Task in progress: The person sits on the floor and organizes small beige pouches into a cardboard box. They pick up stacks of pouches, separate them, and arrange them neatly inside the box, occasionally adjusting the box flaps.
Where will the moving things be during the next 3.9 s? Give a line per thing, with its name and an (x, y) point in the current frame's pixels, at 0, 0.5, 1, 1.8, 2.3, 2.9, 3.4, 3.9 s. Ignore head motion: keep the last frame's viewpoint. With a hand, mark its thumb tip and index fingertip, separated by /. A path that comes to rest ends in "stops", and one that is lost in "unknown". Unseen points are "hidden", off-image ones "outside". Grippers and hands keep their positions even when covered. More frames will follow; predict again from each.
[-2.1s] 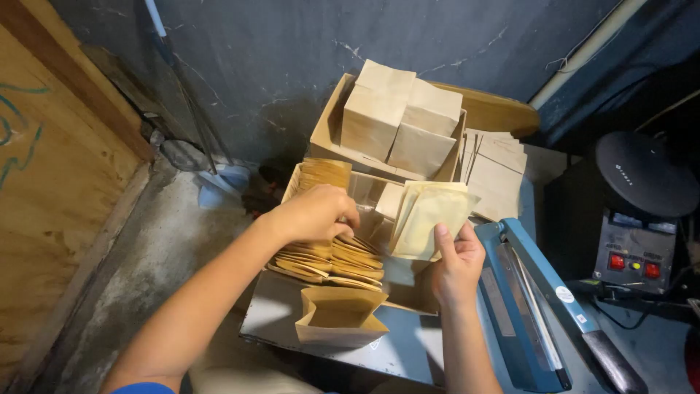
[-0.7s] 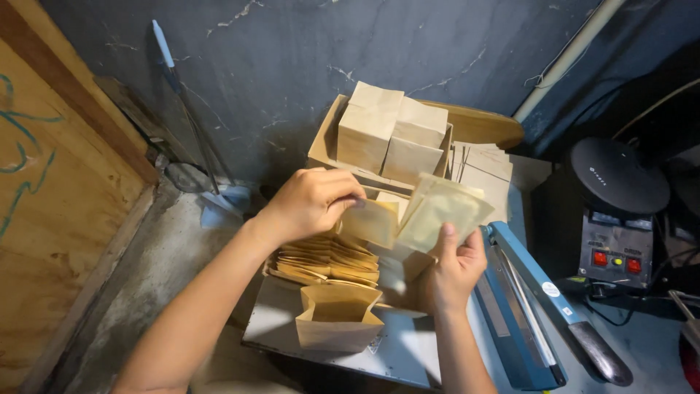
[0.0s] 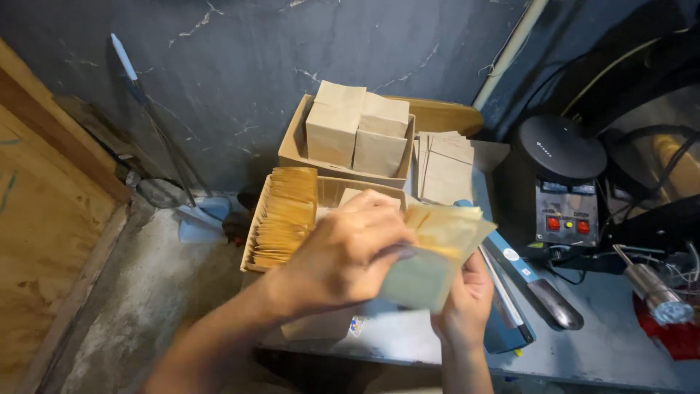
stack of yellowish pouches: (451, 233) (457, 292) (446, 308) (444, 314) (446, 335) (425, 330) (421, 324) (429, 357)
left hand: (413, 251)/(410, 245) (437, 272)/(450, 238) (456, 334)/(438, 272) (443, 330)/(436, 293) (425, 346)/(429, 323) (402, 338)/(411, 314) (403, 337)/(410, 313) (410, 370)/(408, 342)
right hand: (443, 256)/(446, 237) (443, 308)/(451, 273) (455, 318)/(431, 288) (462, 312)/(439, 290) (461, 348)/(465, 325) (429, 345)/(452, 313) (427, 336)/(439, 320) (418, 384)/(420, 346)

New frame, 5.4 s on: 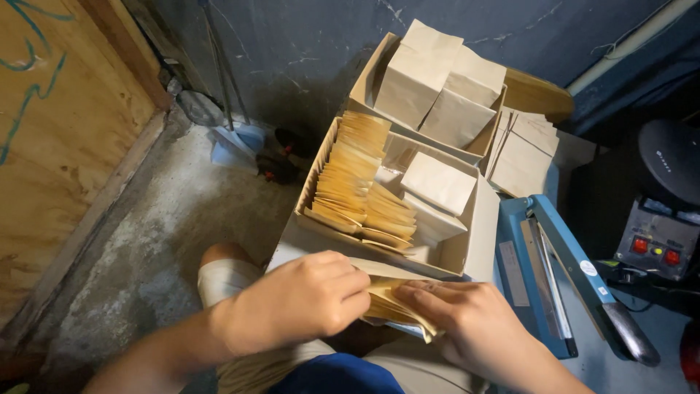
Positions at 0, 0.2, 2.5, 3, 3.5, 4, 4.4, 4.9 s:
brown paper bag: (377, 282) (387, 282) (393, 331) (411, 290) (399, 281) (398, 293) (398, 275) (401, 281)
left hand: (356, 293)/(345, 303) (374, 299)/(359, 311) (352, 309)/(355, 275) (358, 316)/(350, 273) (370, 301)/(361, 274) (375, 288)/(372, 267) (375, 271)/(373, 263) (388, 302)/(388, 282)
right hand: (449, 330)/(398, 294) (452, 322)/(395, 282) (463, 349)/(457, 335) (399, 320)/(439, 298) (414, 304)/(423, 296) (424, 303)/(444, 285) (433, 288)/(435, 280) (416, 310)/(425, 290)

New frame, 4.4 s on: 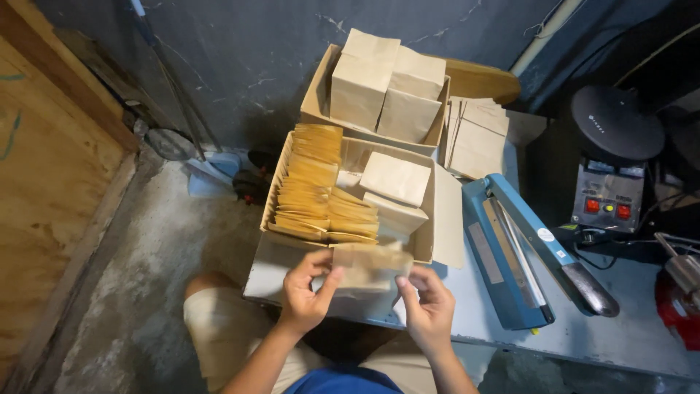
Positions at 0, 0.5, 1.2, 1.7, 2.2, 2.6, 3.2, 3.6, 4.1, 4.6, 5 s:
brown paper bag: (369, 274) (370, 279) (364, 307) (350, 299) (354, 302) (356, 298) (388, 307) (414, 214) (388, 201) (396, 195) (393, 196)
folded beige paper bag: (395, 178) (395, 178) (395, 178) (410, 191) (415, 167) (403, 163) (415, 170) (412, 166) (404, 161) (393, 155) (396, 152)
folded beige paper bag: (394, 213) (394, 213) (394, 213) (406, 219) (405, 193) (400, 190) (405, 195) (411, 180) (390, 171) (387, 163) (388, 161)
left hand: (340, 273)/(338, 266) (354, 301)/(351, 282) (362, 308)/(355, 303) (386, 226)/(410, 191) (388, 197)/(401, 163) (380, 197)/(391, 159) (382, 198)/(396, 170) (384, 197)/(401, 160) (371, 176)/(379, 156) (356, 193)/(372, 146) (352, 215)/(373, 137)
right hand: (400, 281)/(401, 272) (384, 304)/(390, 283) (373, 315)/(373, 312) (373, 308)/(368, 306) (381, 319)/(370, 306) (382, 316)/(371, 294) (409, 320)/(403, 300) (434, 235)/(434, 214) (409, 202)/(407, 190) (405, 202)/(406, 182) (404, 200)/(403, 178)

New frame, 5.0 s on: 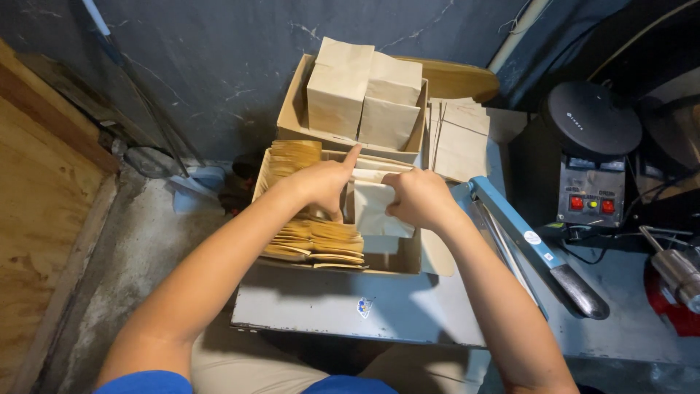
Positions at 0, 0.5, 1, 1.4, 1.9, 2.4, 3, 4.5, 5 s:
brown paper bag: (378, 209) (374, 223) (376, 216) (371, 221) (373, 220) (375, 220) (371, 230) (373, 224) (376, 221)
folded beige paper bag: (377, 166) (388, 174) (391, 167) (389, 162) (400, 167) (393, 180) (402, 178) (396, 167) (396, 167)
folded beige paper bag: (370, 176) (371, 189) (381, 182) (384, 185) (391, 189) (375, 200) (377, 208) (372, 213) (381, 206)
left hand: (337, 233)/(353, 152) (340, 207)/(363, 152) (347, 211)/(364, 148) (354, 202)/(364, 148) (389, 176)/(377, 171) (367, 186)/(376, 169) (386, 166)/(419, 144) (391, 196)/(387, 198) (394, 192)/(381, 197)
right hand: (390, 213)/(388, 190) (381, 231)/(376, 203) (390, 216)/(387, 196) (388, 235)/(388, 216) (386, 234)/(392, 225) (389, 235)/(397, 195) (385, 228)/(385, 227) (391, 226)/(393, 220) (386, 230)/(398, 215)

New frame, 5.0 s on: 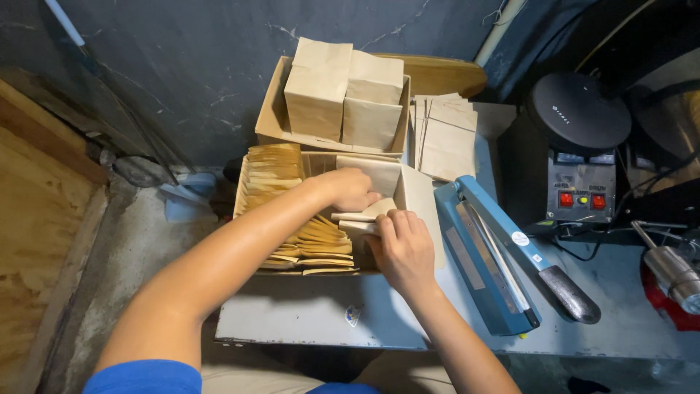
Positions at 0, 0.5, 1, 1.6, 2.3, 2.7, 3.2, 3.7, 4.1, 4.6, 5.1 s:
brown paper bag: (359, 229) (358, 229) (357, 232) (362, 230) (371, 227) (376, 212) (367, 135) (352, 111) (363, 113) (373, 117) (370, 119)
folded beige paper bag: (377, 173) (377, 173) (377, 173) (385, 186) (380, 191) (378, 176) (318, 153) (321, 134) (335, 141) (336, 142) (329, 134)
folded beige paper bag: (365, 211) (378, 200) (382, 205) (382, 200) (380, 203) (383, 183) (334, 159) (332, 132) (349, 134) (350, 138) (346, 133)
left hand: (378, 196)/(366, 201) (372, 209)/(374, 194) (366, 216)/(361, 207) (369, 205)/(365, 197) (364, 213)/(359, 207) (360, 194)/(360, 191) (347, 112)/(338, 118) (326, 86)/(324, 80) (342, 88)/(347, 82) (353, 93)/(354, 93) (354, 103)/(346, 95)
right hand: (370, 237)/(381, 221) (368, 244)/(368, 217) (371, 246)/(373, 231) (374, 241)/(381, 223) (384, 227)/(396, 213) (379, 252)/(389, 245) (378, 265)/(392, 243) (382, 266)/(382, 253) (383, 264)/(379, 256) (383, 265)/(379, 257) (348, 284)/(373, 273)

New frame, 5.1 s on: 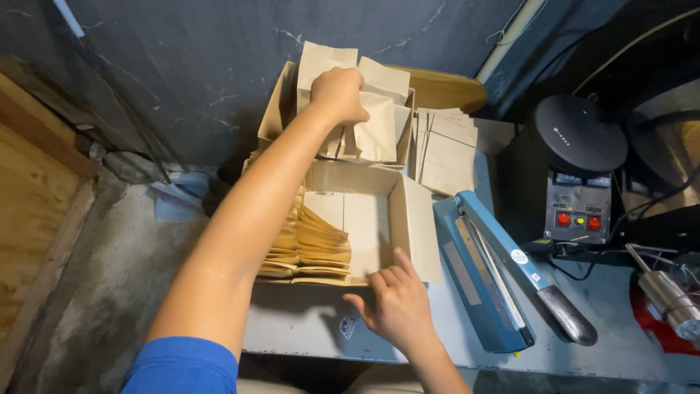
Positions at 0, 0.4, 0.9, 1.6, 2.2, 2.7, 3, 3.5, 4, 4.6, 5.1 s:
row of yellowish pouches: (323, 246) (323, 246) (323, 246) (335, 234) (335, 221) (335, 218) (338, 215) (331, 218) (336, 218) (339, 218) (341, 216)
left hand: (358, 113)/(351, 104) (361, 107)/(358, 105) (360, 150)/(361, 108) (310, 264)/(333, 237) (314, 238)/(329, 215) (311, 232)/(328, 215) (321, 237)/(331, 215) (278, 277)/(306, 215) (281, 256)/(312, 200) stops
right hand: (346, 295)/(372, 284) (352, 297)/(373, 290) (345, 301)/(365, 285) (358, 296)/(366, 291) (319, 300)/(346, 293) (320, 277)/(338, 286) (324, 272)/(329, 264) (325, 271)/(326, 251) (314, 279)/(314, 283) (323, 281)/(316, 277) (325, 268)/(331, 265)

